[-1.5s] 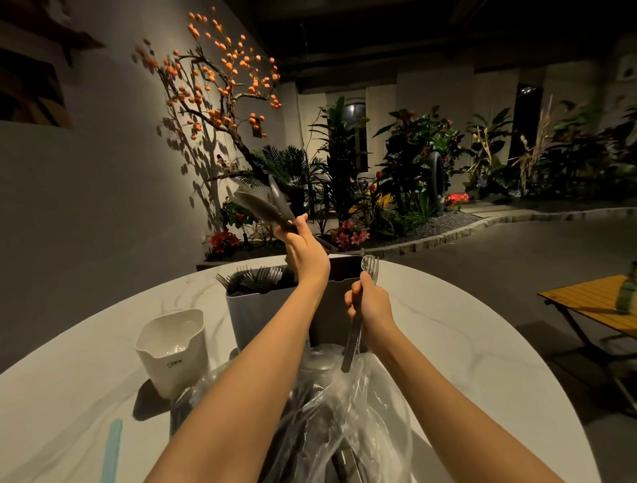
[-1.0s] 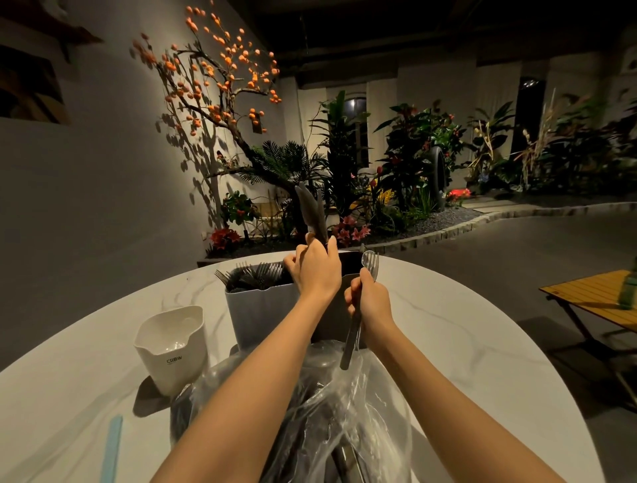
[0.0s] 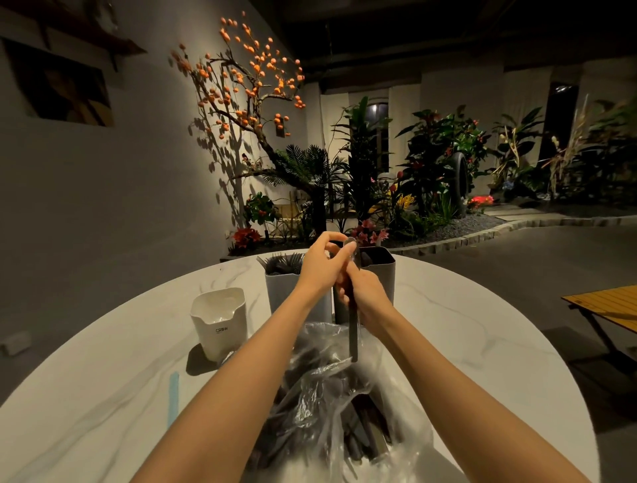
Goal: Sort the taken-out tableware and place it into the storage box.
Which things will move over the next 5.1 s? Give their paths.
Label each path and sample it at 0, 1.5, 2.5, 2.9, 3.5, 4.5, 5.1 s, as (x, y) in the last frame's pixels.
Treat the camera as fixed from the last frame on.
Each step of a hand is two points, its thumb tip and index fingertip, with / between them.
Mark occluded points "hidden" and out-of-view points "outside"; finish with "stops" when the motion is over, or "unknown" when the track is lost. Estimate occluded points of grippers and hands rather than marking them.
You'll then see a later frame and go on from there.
dark plastic fork: (352, 304) (283, 253) hidden hidden hidden hidden hidden
small clear plastic spoon: hidden (348, 274) (345, 272) (347, 269) (294, 297) (234, 290) hidden
left hand: (352, 243)/(346, 237) (278, 237)/(285, 252) (326, 277)/(326, 298) (321, 296)/(324, 309) (281, 293)/(295, 298) (216, 276)/(210, 268) (217, 297)/(220, 293)
right hand: (348, 257)/(336, 283) (348, 259)/(326, 275) (348, 255)/(325, 262) (346, 259)/(322, 264) (294, 302)/(289, 310) (268, 304)/(262, 306) (259, 319)/(249, 325)

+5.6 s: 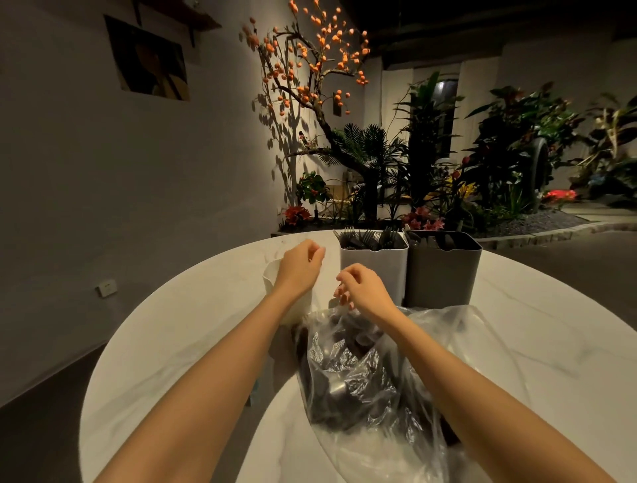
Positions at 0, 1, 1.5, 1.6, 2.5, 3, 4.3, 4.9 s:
clear plastic bag of cutlery: (393, 383) (395, 395) (394, 397) (394, 399) (403, 416) (396, 410) (401, 427) (401, 427)
large bunch of dark plastic knives: hidden (443, 405) (438, 408) (439, 406) (461, 403) (478, 408) (452, 376) (448, 376)
left hand: (321, 247)/(324, 257) (431, 332)/(423, 352) (385, 343)/(384, 346) (390, 347)/(387, 341) (391, 337)/(401, 343) (424, 369)/(408, 369) (367, 284)/(387, 299) (389, 308)/(393, 318)
right hand: (343, 275)/(337, 281) (447, 315)/(440, 345) (429, 359)/(437, 376) (415, 361)/(427, 370) (439, 384)/(437, 387) (458, 390)/(455, 402) (424, 369)/(428, 377) (423, 361)/(421, 370)

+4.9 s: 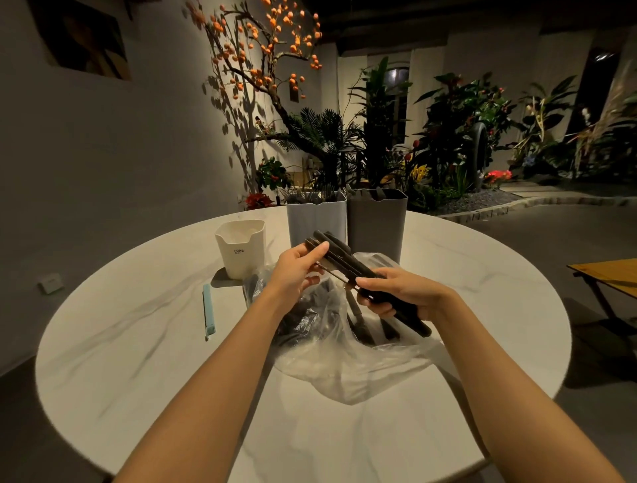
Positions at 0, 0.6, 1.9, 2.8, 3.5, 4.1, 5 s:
large bunch of dark plastic knives: (368, 284) (373, 285) (364, 288) (373, 280) (375, 263) (368, 270) (357, 277)
left hand: (326, 244)/(330, 252) (309, 244)/(317, 244) (292, 243)/(301, 249) (294, 241)/(290, 260) (338, 256)/(341, 274) (342, 247)/(316, 237) (323, 237)/(319, 245)
right hand: (353, 282)/(353, 291) (359, 281)/(355, 289) (362, 294)/(361, 301) (370, 278)/(368, 288) (368, 247)/(366, 263) (348, 266)/(344, 282) (341, 285)/(336, 287)

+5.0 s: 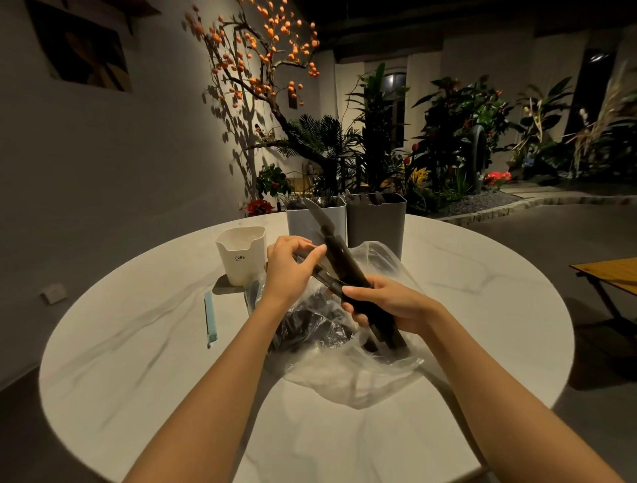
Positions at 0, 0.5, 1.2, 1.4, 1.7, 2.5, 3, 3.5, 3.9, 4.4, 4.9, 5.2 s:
left hand: (322, 242)/(319, 250) (328, 247)/(324, 247) (306, 236)/(318, 259) (319, 250)/(321, 258) (315, 247)/(318, 251) (286, 247)/(289, 248) (297, 250)/(298, 250) (290, 251)/(280, 240) (293, 259)/(293, 253) (299, 269)/(303, 261) (300, 268)/(291, 252) (304, 275)/(302, 269)
right hand: (341, 289)/(336, 292) (342, 298)/(343, 305) (346, 293)/(344, 302) (346, 294)/(342, 303) (346, 294)/(340, 301) (355, 285)/(348, 295) (359, 277)/(353, 297) (362, 277)/(355, 294) (367, 277)/(357, 292) (364, 286)/(351, 285) (364, 283)/(357, 293) (364, 282)/(357, 294)

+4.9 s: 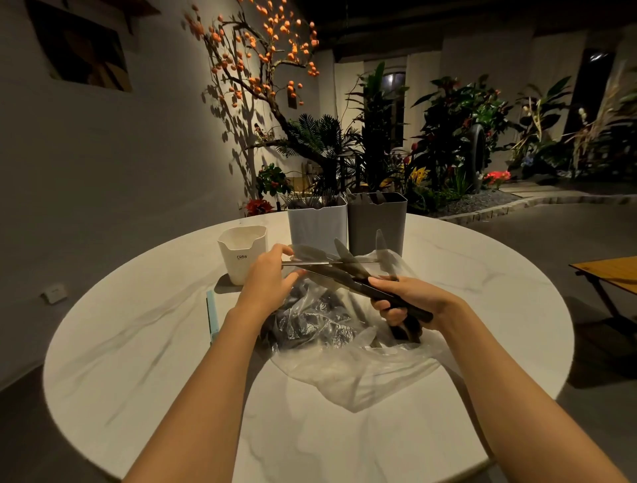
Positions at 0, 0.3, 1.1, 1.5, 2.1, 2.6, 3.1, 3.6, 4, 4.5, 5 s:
large bunch of dark plastic knives: (362, 285) (363, 286) (367, 287) (368, 283) (376, 279) (374, 267) (368, 264) (354, 269) (350, 271) (353, 273) (346, 272)
left hand: (302, 267)/(293, 252) (306, 274)/(304, 268) (304, 281)/(288, 275) (305, 279)/(294, 269) (292, 277)/(303, 274) (311, 251)/(318, 267) (341, 246)/(343, 258) (339, 252)/(345, 270) (331, 252)/(336, 261) (307, 250)/(321, 255) (306, 238)/(326, 248)
right hand: (366, 282)/(359, 291) (366, 281)/(359, 293) (374, 279)/(367, 293) (377, 275)/(374, 291) (380, 273)/(375, 284) (380, 260)/(363, 264) (372, 256)/(367, 276) (361, 261)/(351, 272) (361, 264)/(352, 281) (373, 260)/(364, 276) (368, 263)/(362, 276)

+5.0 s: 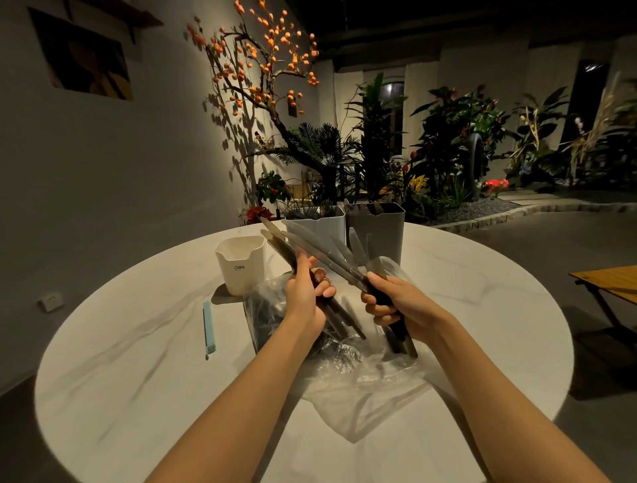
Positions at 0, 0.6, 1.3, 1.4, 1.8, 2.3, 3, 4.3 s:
large bunch of dark plastic knives: (343, 284) (343, 285) (371, 268) (375, 271) (377, 278) (383, 292) (397, 232) (393, 196)
left hand: (304, 250)/(324, 260) (306, 255)/(320, 267) (356, 245)/(364, 266) (369, 253)/(369, 270) (382, 270)/(387, 274) (388, 295)/(388, 294) (365, 243)/(379, 253) (372, 207)/(375, 202)
right hand: (365, 275)/(359, 288) (367, 276)/(356, 290) (385, 248)/(376, 264) (384, 248)/(380, 268) (382, 257)/(374, 272) (358, 268)/(351, 281) (395, 199)/(392, 213) (383, 200)/(393, 215)

